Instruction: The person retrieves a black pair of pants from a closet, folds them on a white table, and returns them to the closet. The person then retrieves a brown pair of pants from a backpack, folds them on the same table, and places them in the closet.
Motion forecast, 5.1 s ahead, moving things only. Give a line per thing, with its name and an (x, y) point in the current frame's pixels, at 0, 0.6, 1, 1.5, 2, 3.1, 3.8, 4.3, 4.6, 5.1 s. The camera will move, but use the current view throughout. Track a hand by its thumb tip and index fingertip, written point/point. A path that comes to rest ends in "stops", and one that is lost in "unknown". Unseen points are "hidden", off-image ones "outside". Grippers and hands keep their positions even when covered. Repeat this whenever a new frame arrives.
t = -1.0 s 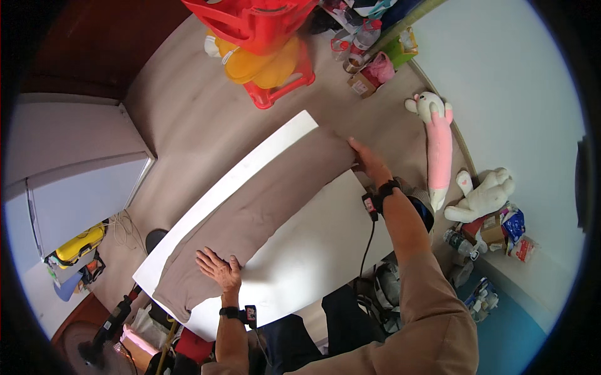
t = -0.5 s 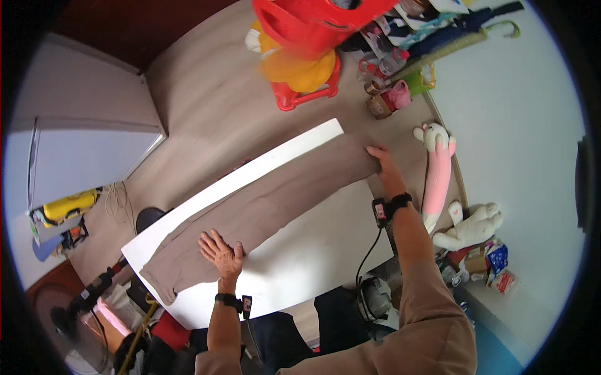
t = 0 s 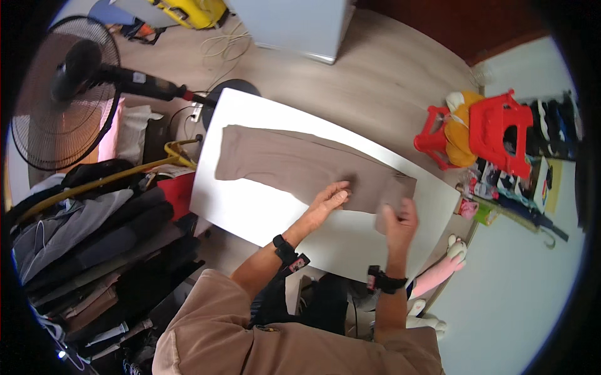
brown pants: (315, 171) (287, 164) (288, 167) (296, 166) (296, 166) (260, 151) (263, 163) (270, 175) (267, 168) (243, 181)
left hand: (344, 195)/(342, 181) (233, 148)/(238, 143) (219, 142)/(209, 130) (290, 164)/(287, 136) (291, 162)/(283, 136) (237, 152)/(255, 153) (234, 157)/(226, 148) (246, 169)/(249, 163) (258, 181)/(265, 176) (239, 193)/(249, 193)
right hand: (388, 208)/(395, 199) (253, 197)/(256, 177) (293, 225)/(295, 213) (307, 179)/(314, 162) (357, 204)/(367, 187) (249, 180)/(257, 160) (282, 170)/(302, 158) (282, 177)/(295, 168) (244, 194)/(250, 171) (240, 221)/(231, 204)

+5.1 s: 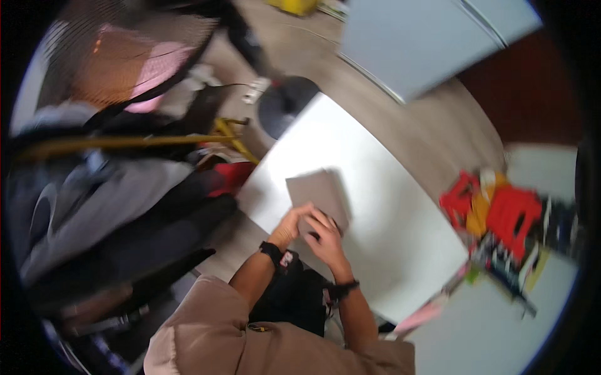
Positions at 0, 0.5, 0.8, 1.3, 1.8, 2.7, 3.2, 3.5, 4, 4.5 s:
brown pants: (317, 195) (232, 294) (179, 331) (149, 344) (142, 327) (91, 361) (61, 335) (65, 331) (64, 331) hidden
left hand: (311, 205)/(315, 207) (220, 312)/(226, 293) (175, 347)/(170, 330) (151, 360)/(145, 345) (139, 351)/(138, 334) outside unknown
right hand: (309, 235)/(308, 216) (324, 284)/(320, 279) (285, 267)/(282, 262) (131, 348)/(137, 345) (129, 322)/(134, 319) (73, 348)/(65, 343) unknown

